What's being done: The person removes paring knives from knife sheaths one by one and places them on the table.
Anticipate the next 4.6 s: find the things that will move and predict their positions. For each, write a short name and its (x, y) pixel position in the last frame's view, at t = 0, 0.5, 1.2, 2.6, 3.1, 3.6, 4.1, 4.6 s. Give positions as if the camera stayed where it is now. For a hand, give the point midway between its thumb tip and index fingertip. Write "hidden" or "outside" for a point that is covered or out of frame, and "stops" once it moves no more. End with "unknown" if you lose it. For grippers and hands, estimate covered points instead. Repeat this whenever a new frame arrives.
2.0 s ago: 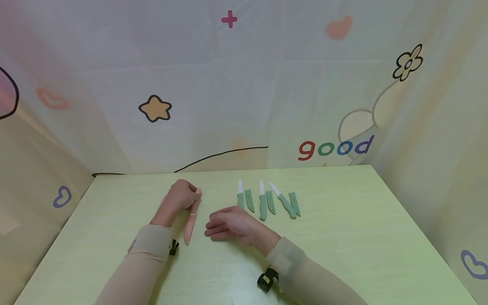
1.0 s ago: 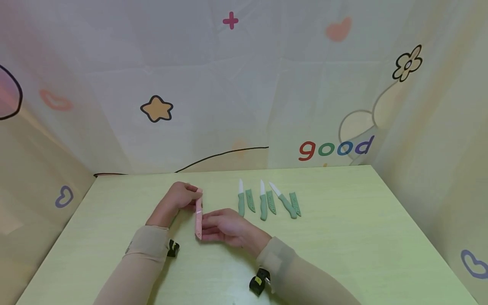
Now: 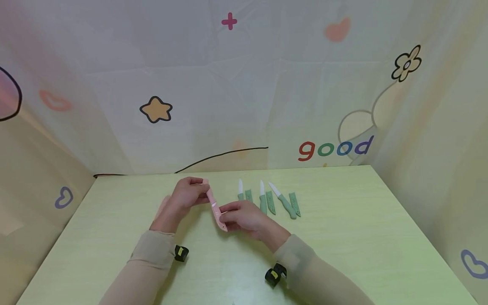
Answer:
pink paring knife with white blade: (212, 200) (221, 198) (233, 199) (238, 197) (239, 194) (239, 191) stops
pink knife sheath: (220, 219) (233, 215) (248, 207) (253, 196) (252, 193) (250, 191) stops
left hand: (212, 181) (217, 180) (225, 185) (239, 194) (239, 193) (237, 189) stops
right hand: (222, 211) (233, 207) (249, 204) (254, 193) (255, 190) stops

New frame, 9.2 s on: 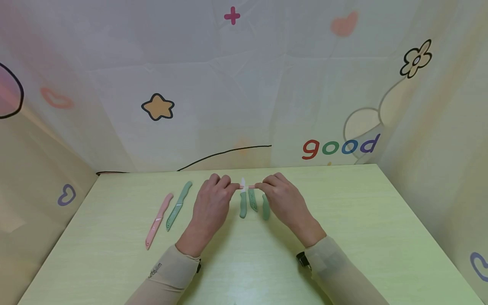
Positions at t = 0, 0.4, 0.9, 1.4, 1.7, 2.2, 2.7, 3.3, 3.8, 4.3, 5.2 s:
pink paring knife with white blade: (239, 187) (239, 187) (238, 186) (237, 186) (236, 185) (235, 185) (235, 185) (234, 184) (233, 184) (229, 182) (224, 179)
pink knife sheath: (254, 187) (255, 187) (255, 186) (256, 186) (257, 185) (257, 185) (258, 184) (260, 183) (261, 183) (263, 182) (266, 179)
left hand: (236, 185) (235, 185) (234, 185) (233, 184) (232, 183) (232, 183) (231, 182) (230, 181) (230, 181) (226, 180) (221, 180)

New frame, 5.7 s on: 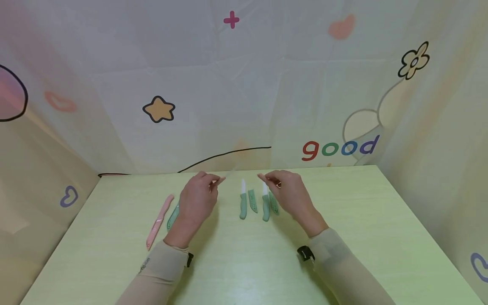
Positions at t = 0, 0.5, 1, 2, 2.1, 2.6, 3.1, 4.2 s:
pink paring knife with white blade: (222, 180) (220, 180) (218, 181) (220, 186) (220, 187) (220, 192) (220, 195) (220, 196)
pink knife sheath: (265, 180) (258, 180) (249, 182) (232, 189) (231, 190) (229, 196) (227, 199) (227, 201)
left hand: (223, 181) (226, 178) (224, 180) (224, 188) (224, 188) (224, 192) (224, 195) (223, 196)
right hand: (263, 179) (258, 177) (251, 176) (239, 182) (238, 183) (238, 187) (236, 195) (236, 194)

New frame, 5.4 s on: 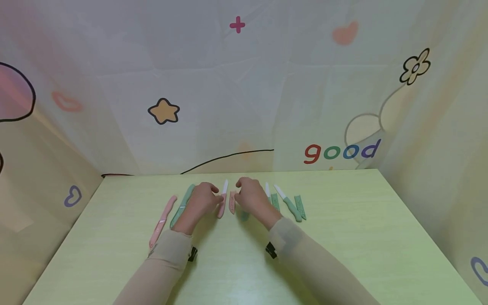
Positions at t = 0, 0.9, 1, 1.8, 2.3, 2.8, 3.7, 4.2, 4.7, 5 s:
green paring knife in green sheath: (182, 207) (182, 207) (182, 207) (182, 207) (182, 207) (182, 207) (186, 209) (189, 208) (192, 208) (193, 206)
left hand: (225, 192) (217, 187) (215, 186) (194, 183) (193, 183) (194, 188) (196, 194) (197, 189) stops
right hand: (240, 189) (240, 197) (240, 197) (234, 204) (227, 210) (221, 212) (206, 210) (204, 210) stops

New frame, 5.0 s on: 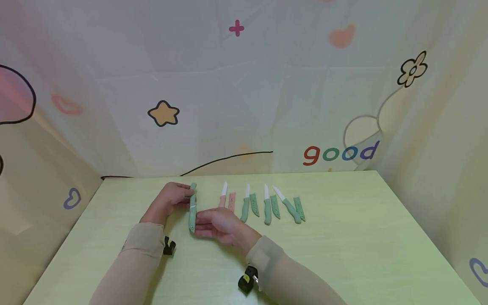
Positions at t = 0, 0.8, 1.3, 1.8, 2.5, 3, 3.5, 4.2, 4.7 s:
green paring knife in green sheath: (193, 208) (204, 202) (214, 202) (226, 202) (242, 205) (246, 206) (249, 205) (250, 199) (250, 196)
left hand: (200, 189) (205, 183) (211, 184) (219, 186) (232, 191) (240, 197) (244, 200) (243, 197) (242, 194)
right hand: (201, 212) (213, 208) (223, 208) (237, 207) (255, 207) (260, 205) (262, 201) (262, 195) (262, 194)

